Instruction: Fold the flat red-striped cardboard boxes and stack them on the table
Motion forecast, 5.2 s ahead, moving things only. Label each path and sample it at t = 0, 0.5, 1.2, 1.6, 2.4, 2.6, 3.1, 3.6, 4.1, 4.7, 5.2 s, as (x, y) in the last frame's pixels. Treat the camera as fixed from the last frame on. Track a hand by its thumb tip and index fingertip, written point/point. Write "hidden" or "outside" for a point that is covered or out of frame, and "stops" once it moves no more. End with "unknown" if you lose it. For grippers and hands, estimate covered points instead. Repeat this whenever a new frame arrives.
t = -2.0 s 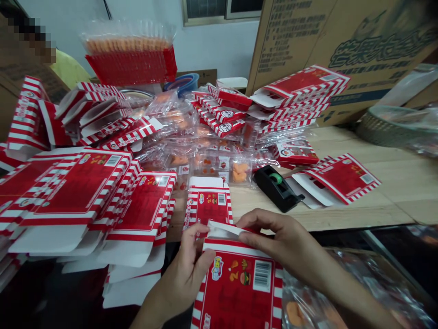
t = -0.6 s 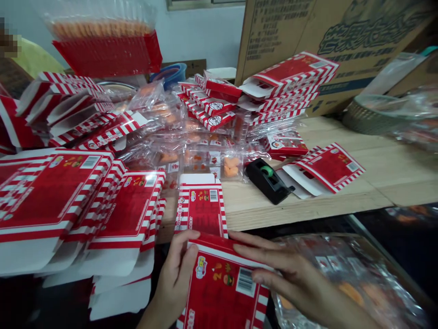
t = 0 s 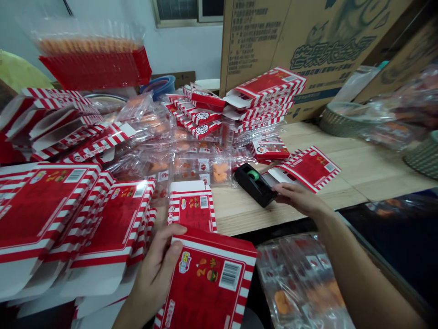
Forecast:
red-striped cardboard box: (202, 294) (212, 304) (218, 315) (195, 259) (113, 218) stops
red-striped cardboard box: (194, 215) (194, 215) (194, 215) (195, 222) (197, 235) (210, 250) (200, 287) (204, 290) (209, 279) (216, 295) (221, 307)
left hand: (175, 240)/(180, 231) (190, 240)/(197, 232) (211, 257)/(222, 252) (147, 214)/(148, 202) (186, 238)/(196, 229) (193, 227)/(201, 218) (210, 229)/(199, 247) (199, 230)/(197, 232) (193, 249)/(174, 213) (188, 243)/(191, 241) (198, 251)/(205, 250)
right hand: (273, 189)/(273, 194) (270, 197)/(273, 204) (238, 277)/(253, 253) (231, 226)/(214, 215) (205, 213)/(211, 201) (223, 214)/(222, 209) (209, 290)/(211, 239) (216, 275)/(206, 264) (236, 250)/(254, 219) (245, 234)/(242, 217) (230, 237)/(240, 241)

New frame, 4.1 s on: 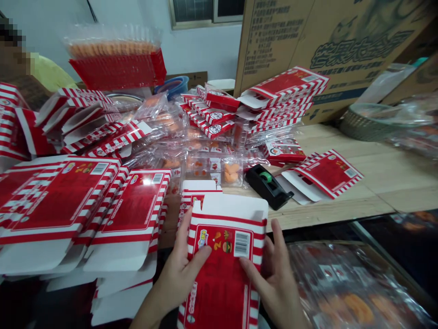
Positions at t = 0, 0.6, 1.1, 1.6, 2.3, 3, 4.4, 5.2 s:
red-striped cardboard box: (223, 272) (231, 288) (237, 299) (238, 299) (237, 300) (239, 300) (223, 285) (248, 306)
left hand: (206, 243)/(188, 208) (201, 237)/(204, 235) (211, 245)/(218, 245) (210, 249)/(207, 223) (204, 253)/(215, 245) (206, 260)/(215, 251) (198, 229)/(204, 230) (230, 242)/(242, 246)
right hand: (249, 248)/(267, 219) (259, 233)/(256, 216) (246, 233)/(254, 239) (237, 238)/(234, 241) (265, 256)/(258, 247) (267, 247)/(257, 248) (290, 195)/(289, 201) (274, 277)/(238, 211)

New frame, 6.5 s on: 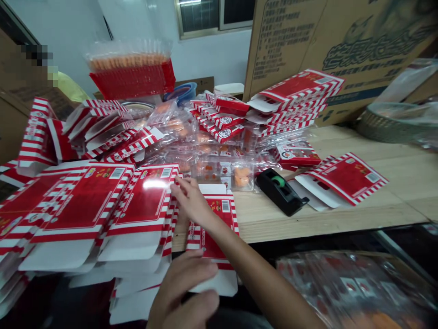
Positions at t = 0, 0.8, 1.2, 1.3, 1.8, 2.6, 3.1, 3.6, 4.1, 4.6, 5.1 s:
red-striped cardboard box: (214, 234) (246, 261) (232, 281) (231, 284) (249, 272) (248, 292) (256, 301) (259, 303) (256, 311) (250, 317) (254, 320)
left hand: (197, 300)/(207, 286) (219, 221)/(225, 212) (237, 228)/(224, 247) (237, 231)/(225, 252) (227, 231)/(216, 207) (220, 239)/(224, 233) (225, 249)/(233, 243) (229, 250)/(222, 230) (218, 259)/(228, 247) (216, 256)/(223, 247) (228, 264)/(236, 262)
right hand: (173, 185)/(175, 176) (260, 231)/(252, 226) (239, 299)/(238, 241) (243, 289)/(236, 242) (262, 273)/(246, 260) (281, 239)/(274, 225) (266, 242)/(266, 246) (253, 241)/(255, 247) (272, 254)/(265, 254) (289, 302)/(279, 265) (284, 295)/(271, 288)

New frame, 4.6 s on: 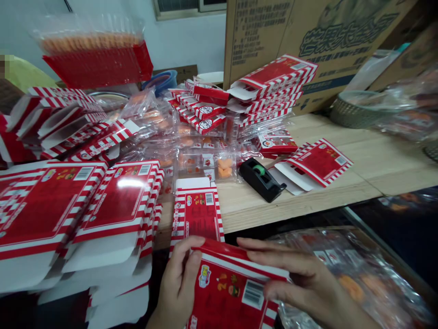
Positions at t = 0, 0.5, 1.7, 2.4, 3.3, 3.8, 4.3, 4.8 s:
red-striped cardboard box: (226, 307) (231, 310) (233, 293) (249, 308) (180, 183) (107, 199) stops
red-striped cardboard box: (198, 218) (198, 218) (198, 218) (198, 218) (198, 218) (198, 218) (208, 227) (206, 272)
left hand: (193, 251)/(201, 241) (204, 259)/(213, 255) (204, 239)/(208, 238) (226, 255)/(233, 256) (199, 290)/(210, 278) (199, 243)/(195, 221) (212, 255)/(213, 230) (202, 216)/(203, 205)
right hand: (261, 287)/(251, 254) (256, 282)/(245, 276) (272, 216)/(257, 202) (258, 283)/(213, 226) (201, 171)/(205, 150) (215, 199)/(212, 198) (219, 224)/(219, 207) (243, 258)/(232, 236)

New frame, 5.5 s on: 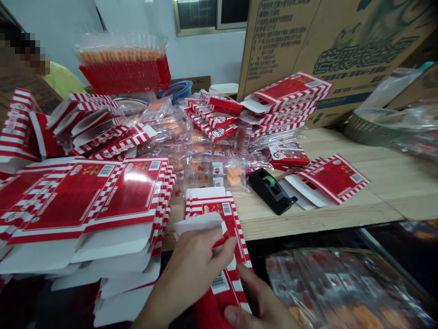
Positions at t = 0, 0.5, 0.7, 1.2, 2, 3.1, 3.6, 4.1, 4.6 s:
red-striped cardboard box: hidden (221, 289) (228, 284) (244, 271) (232, 296) (231, 303) (237, 306) (244, 310) (237, 302)
left hand: (230, 236)/(218, 257) (234, 240)/(231, 254) (232, 235)/(231, 246) (215, 251)/(196, 213) (203, 239)/(209, 237) (203, 246)/(207, 242) (212, 253)/(217, 244) (221, 267)/(222, 239) (208, 253)/(215, 249)
right hand: (226, 310)/(211, 269) (227, 315)/(216, 275) (229, 300)/(223, 270) (267, 253)/(280, 224) (264, 240)/(261, 234) (250, 251)/(232, 221) (238, 245)/(231, 241) (240, 259)/(236, 260) (251, 248)/(242, 248)

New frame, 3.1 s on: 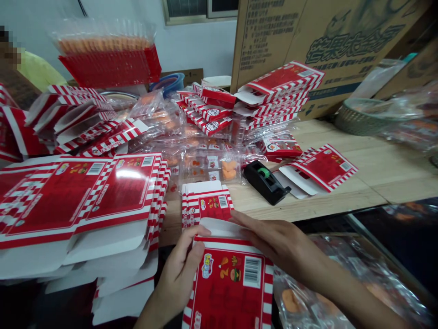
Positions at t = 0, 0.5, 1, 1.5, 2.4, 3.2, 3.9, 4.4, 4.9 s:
red-striped cardboard box: (228, 292) (234, 296) (242, 301) (233, 294) (227, 289) (257, 290) (276, 305) (302, 185) (324, 160)
red-striped cardboard box: (210, 205) (210, 205) (210, 205) (210, 205) (210, 205) (210, 205) (210, 205) (210, 205) (223, 232)
left hand: (199, 239)/(204, 235) (209, 245)/(213, 237) (218, 258)/(219, 231) (205, 246)/(211, 241) (189, 237)/(191, 234) (225, 241)/(232, 236) (232, 254)/(235, 259) (215, 228)/(209, 209) (220, 274)/(211, 231)
right hand: (246, 240)/(228, 213) (234, 236)/(227, 232) (236, 249)/(233, 250) (247, 238)/(239, 238) (280, 180)/(283, 189) (289, 256)/(301, 269) (267, 258)/(262, 267) (320, 189)/(324, 176) (340, 167)/(355, 158)

